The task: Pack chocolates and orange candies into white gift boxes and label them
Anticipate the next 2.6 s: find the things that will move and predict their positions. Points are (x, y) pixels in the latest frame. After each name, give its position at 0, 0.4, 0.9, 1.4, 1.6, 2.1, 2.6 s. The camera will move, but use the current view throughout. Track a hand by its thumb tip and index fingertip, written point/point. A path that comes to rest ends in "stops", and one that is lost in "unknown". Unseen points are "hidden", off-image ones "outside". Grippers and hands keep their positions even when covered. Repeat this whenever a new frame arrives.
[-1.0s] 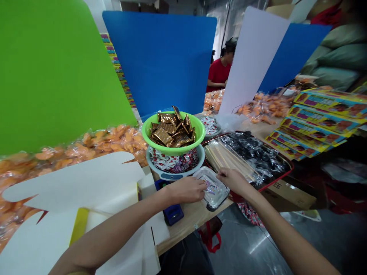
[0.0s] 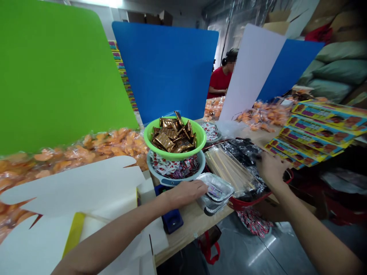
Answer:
printed gift box with white interior: (104, 222) (104, 222) (104, 222) (104, 222) (104, 222) (104, 222) (117, 230)
foil tray: (213, 190) (213, 190) (214, 193) (130, 225) (94, 235) (85, 248) (76, 258)
small red and white sachet: (212, 190) (213, 190) (212, 195) (153, 215) (122, 224) (117, 228) hidden
small black packet: (258, 158) (216, 182) (214, 192) (152, 208) (121, 216) (115, 225) hidden
gold chocolate packet: hidden hidden hidden (182, 139) (185, 133) (121, 218) (117, 230)
right hand: (259, 159)/(256, 157) (215, 180)/(219, 183) (205, 145)/(204, 146) (179, 142)/(183, 141) (186, 138)/(189, 135) (127, 214)/(128, 212) (139, 218)/(144, 204)

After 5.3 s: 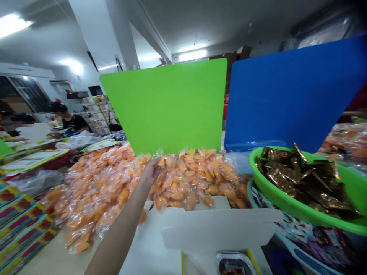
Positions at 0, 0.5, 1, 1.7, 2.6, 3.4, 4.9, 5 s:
printed gift box with white interior: (218, 260) outside outside (166, 268) outside outside outside outside
bunch of wrapped orange candies: (159, 163) (92, 270) outside outside outside outside hidden hidden
wrapped orange candy: hidden hidden hidden (192, 252) outside outside hidden hidden
left hand: (162, 158)/(161, 162) (92, 234)/(96, 234) (147, 259)/(143, 243) (149, 273)/(147, 255) (123, 274)/(126, 241) outside/(128, 252) outside outside

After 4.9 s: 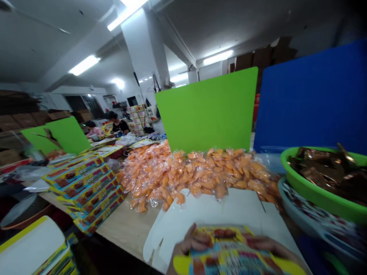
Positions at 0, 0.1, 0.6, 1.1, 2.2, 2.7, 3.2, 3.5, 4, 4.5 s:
printed gift box with white interior: (227, 256) (226, 239) (219, 214) (220, 215) (220, 217) (220, 218) (219, 217) (221, 219) (222, 217) (237, 220)
left hand: (203, 250)/(204, 241) (200, 229)/(203, 225) (201, 211)/(199, 207) (202, 210)/(202, 208) (193, 197)/(189, 214) (196, 210)/(193, 219) (198, 210)/(197, 208) (198, 211)/(196, 211) (208, 220)/(214, 212) (236, 223)/(240, 215)
right hand: (258, 251)/(253, 246) (248, 226)/(245, 225) (252, 201)/(254, 209) (246, 199)/(236, 194) (243, 218)/(242, 202) (242, 217)/(241, 203) (243, 204)/(236, 200) (242, 211)/(234, 202) (247, 214)/(238, 206) (258, 202)/(257, 190)

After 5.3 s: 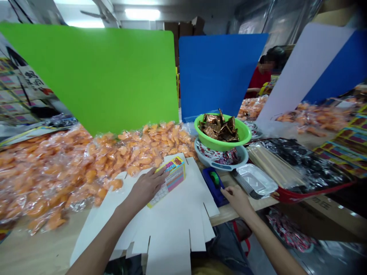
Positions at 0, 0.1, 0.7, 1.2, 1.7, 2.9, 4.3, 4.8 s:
printed gift box with white interior: (167, 180) (167, 180) (168, 180) (172, 178) (171, 174) (171, 182) (167, 176) outside
piece of clear tape: hidden hidden (226, 198) (192, 163) (175, 171) hidden hidden hidden
piece of clear tape: hidden hidden hidden hidden hidden (226, 199) (169, 186) hidden
left hand: (161, 182)/(169, 174) (161, 182)/(169, 174) (163, 179)/(168, 171) (169, 182)/(173, 175) (169, 183)/(173, 176) (169, 181)/(168, 178) (166, 198)/(166, 184) outside
right hand: (221, 189)/(224, 196) (221, 187)/(226, 195) (227, 201)/(227, 207) (195, 172)/(196, 168) (175, 165)/(185, 166) (227, 201)/(228, 205) (166, 195)/(174, 189) unknown

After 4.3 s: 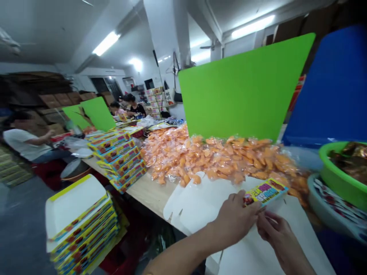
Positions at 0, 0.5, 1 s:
printed gift box with white interior: (263, 197) (142, 181) (139, 184)
left hand: (258, 221)/(261, 205) (141, 194)/(148, 189) (138, 200)/(147, 192)

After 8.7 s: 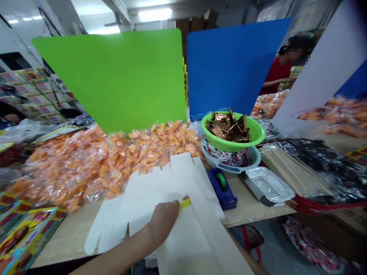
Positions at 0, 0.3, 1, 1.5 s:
white gift box with yellow flaps: hidden (185, 228) (168, 190) (171, 190)

